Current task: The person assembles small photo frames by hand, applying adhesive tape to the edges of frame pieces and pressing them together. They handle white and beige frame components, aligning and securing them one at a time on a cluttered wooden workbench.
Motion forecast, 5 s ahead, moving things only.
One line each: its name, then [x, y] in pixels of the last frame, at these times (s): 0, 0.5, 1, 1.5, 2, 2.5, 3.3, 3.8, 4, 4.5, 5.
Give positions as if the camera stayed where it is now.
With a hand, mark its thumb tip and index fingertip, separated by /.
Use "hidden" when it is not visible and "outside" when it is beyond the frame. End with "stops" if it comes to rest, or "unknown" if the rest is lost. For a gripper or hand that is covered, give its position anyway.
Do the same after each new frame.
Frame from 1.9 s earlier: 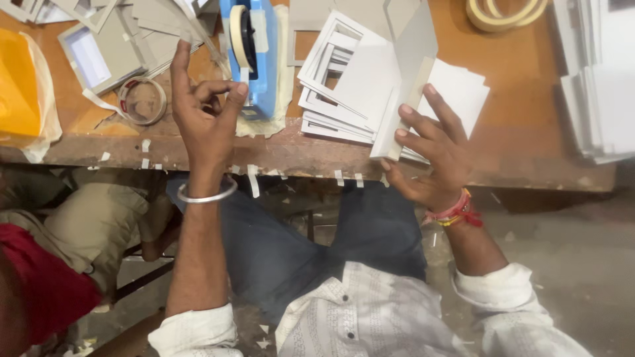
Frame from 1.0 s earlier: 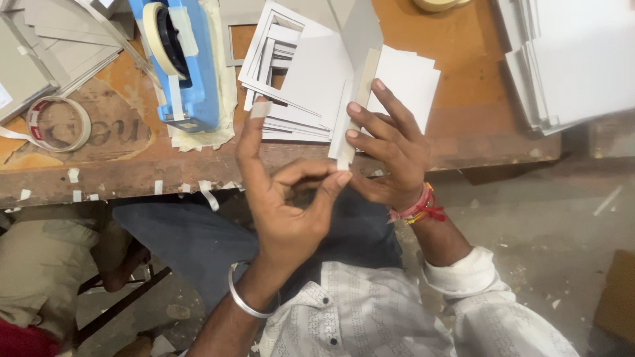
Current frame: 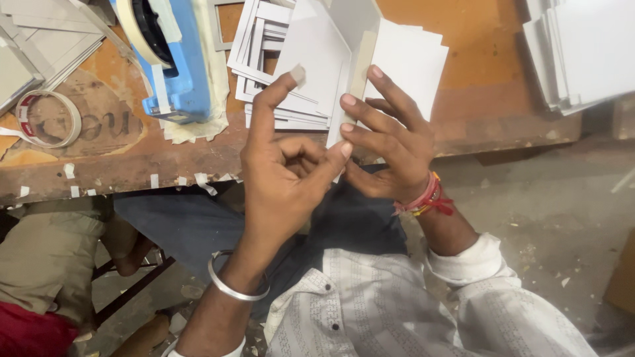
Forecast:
beige folded card frame with window: [352, 69] [355, 69] [356, 66] [381, 69] [354, 89] [367, 90] [363, 91] [359, 95] [357, 95] stops
small piece of masking tape: [298, 74] [290, 97] [309, 78] [260, 146] [284, 138] [299, 139] [278, 136] [312, 168] [338, 193] [346, 170] hidden
left hand: [345, 147]/[294, 76] [337, 148]/[289, 95] [340, 132]/[297, 82] [287, 164]/[259, 142] [342, 168]/[288, 128] [350, 170]/[296, 120] [343, 164]/[273, 118] [334, 172]/[308, 148] [335, 182]/[334, 176] [344, 171]/[320, 132] [342, 164]/[321, 126]
right hand: [335, 146]/[346, 123] [325, 152]/[353, 121] [334, 147]/[361, 128] [366, 141]/[369, 133] [339, 161]/[347, 155] [346, 172]/[356, 164] [339, 168]/[351, 167] [346, 166]/[356, 156] [345, 166]/[355, 156] [341, 166]/[352, 157] [349, 169]/[344, 155]

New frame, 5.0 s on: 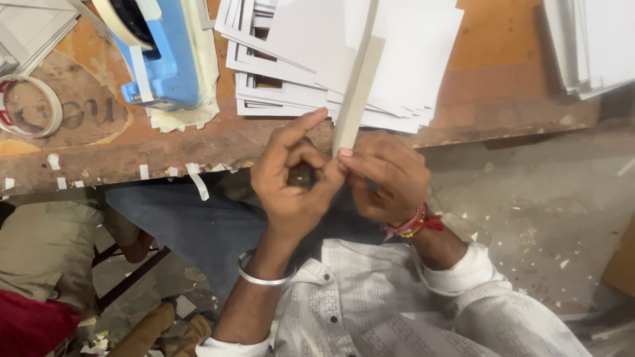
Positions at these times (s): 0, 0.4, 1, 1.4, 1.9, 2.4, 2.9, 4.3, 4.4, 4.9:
beige folded card frame with window: [359, 84] [361, 85] [360, 90] [318, 106] [351, 180] [336, 100] [350, 93] [352, 76] [355, 76] [364, 77]
left hand: [344, 158]/[320, 116] [339, 149]/[307, 111] [337, 143]/[328, 139] [272, 160]/[251, 138] [309, 178]/[295, 155] [312, 125]/[291, 97] [300, 144]/[285, 120] [300, 125]/[278, 94] [303, 124]/[281, 93] [122, 134]/[100, 125]
right hand: [351, 161]/[346, 149] [362, 154]/[357, 141] [360, 150]/[377, 117] [383, 141]/[411, 106] [354, 150]/[365, 139] [340, 150]/[342, 139] [338, 146]/[338, 139] [347, 128]/[347, 132] stops

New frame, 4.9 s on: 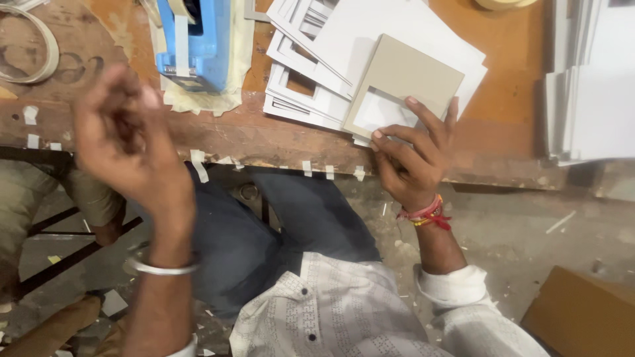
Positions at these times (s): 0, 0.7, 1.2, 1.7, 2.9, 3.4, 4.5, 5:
beige folded card frame with window: [403, 93] [405, 91] [406, 90] [399, 95] [396, 97] [357, 157] [395, 85] [403, 72]
small piece of masking tape: hidden hidden [188, 114] [351, 140] [353, 142] hidden hidden hidden
small piece of masking tape: hidden [99, 19] [126, 93] [317, 101] [318, 115] [311, 181] [331, 110] [320, 89]
left hand: [155, 90]/[132, 74] [157, 53]/[132, 35] [190, 101]/[130, 89] [353, 139]/[320, 98] [355, 146]/[322, 115] [366, 216]/[320, 171] [369, 154]/[333, 104] [351, 123]/[324, 83]
right hand: [377, 137]/[377, 143] [377, 134]/[380, 140] [378, 132]/[379, 137] [373, 138]/[375, 140] [381, 142]/[377, 142] [371, 204]/[384, 191] [420, 136]/[440, 113] [387, 135]/[426, 77]

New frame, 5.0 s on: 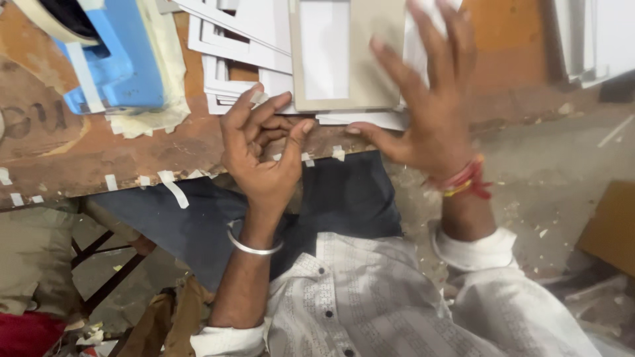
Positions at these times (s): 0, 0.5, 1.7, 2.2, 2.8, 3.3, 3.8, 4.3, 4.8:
beige folded card frame with window: [347, 52] [342, 67] [343, 73] [337, 77] [338, 79] [334, 79] [317, 92] [301, 223] [280, 147]
small piece of masking tape: hidden [297, 27] [293, 36] [294, 34] [292, 40] [284, 42] [272, 47] hidden hidden
small piece of masking tape: [259, 97] [257, 105] [266, 113] [260, 111] [331, 144] [332, 135] hidden hidden hidden
left hand: [307, 123]/[260, 91] [297, 125]/[255, 97] [299, 126]/[262, 104] [291, 130]/[259, 107] [332, 147]/[333, 159] [333, 136]/[332, 152] [319, 154]/[314, 148] [301, 233]/[287, 220] [270, 204]/[263, 190]
right hand: [351, 126]/[373, 51] [343, 129]/[351, 71] [342, 138]/[349, 82] [341, 138]/[342, 82] [338, 137]/[338, 83] [336, 138]/[335, 86] [344, 161]/[325, 108] [352, 286]/[326, 223] [301, 238]/[312, 187]

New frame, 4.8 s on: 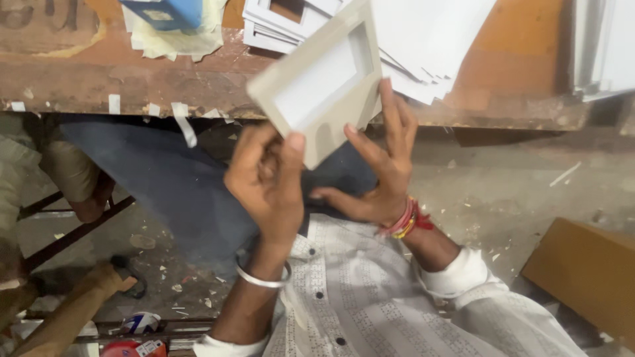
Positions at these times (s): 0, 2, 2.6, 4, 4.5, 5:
beige folded card frame with window: [322, 81] [379, 25] [382, 20] [381, 31] [375, 34] [381, 37]
small piece of masking tape: hidden hidden hidden [142, 14] [333, 81] [347, 72]
small piece of masking tape: hidden hidden hidden hidden [281, 37] [303, 30]
left hand: [301, 136]/[293, 124] [230, 57]/[221, 45] outside/[122, 15] [112, 15]/outside [328, 81]/[275, 45] [341, 73]/[297, 33]
right hand: [312, 192]/[346, 128] [371, 73]/outside [364, 79]/outside [367, 90]/outside [367, 96]/[382, 2] [371, 98]/[382, 8]

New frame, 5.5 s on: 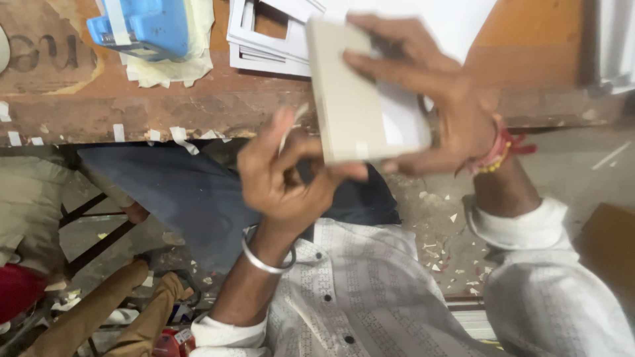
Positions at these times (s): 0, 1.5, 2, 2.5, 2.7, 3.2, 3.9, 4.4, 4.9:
beige folded card frame with window: [369, 91] outside hidden hidden hidden hidden hidden hidden hidden
white card blank with window: hidden outside outside outside outside outside [325, 79] [383, 101] [387, 70]
small piece of masking tape: [294, 121] [265, 45] [260, 63] [267, 66] [276, 69] [274, 72] [215, 61] [245, 101] hidden
left hand: [358, 167]/[290, 104] [286, 66]/[262, 35] [272, 70]/[260, 54] [277, 70]/[268, 60] [283, 73]/[273, 62] [281, 76]/[272, 66] [301, 141]/[219, 72] [332, 152]/[239, 107] [345, 175]/[344, 186]
right hand: [384, 171]/[356, 63] outside unknown

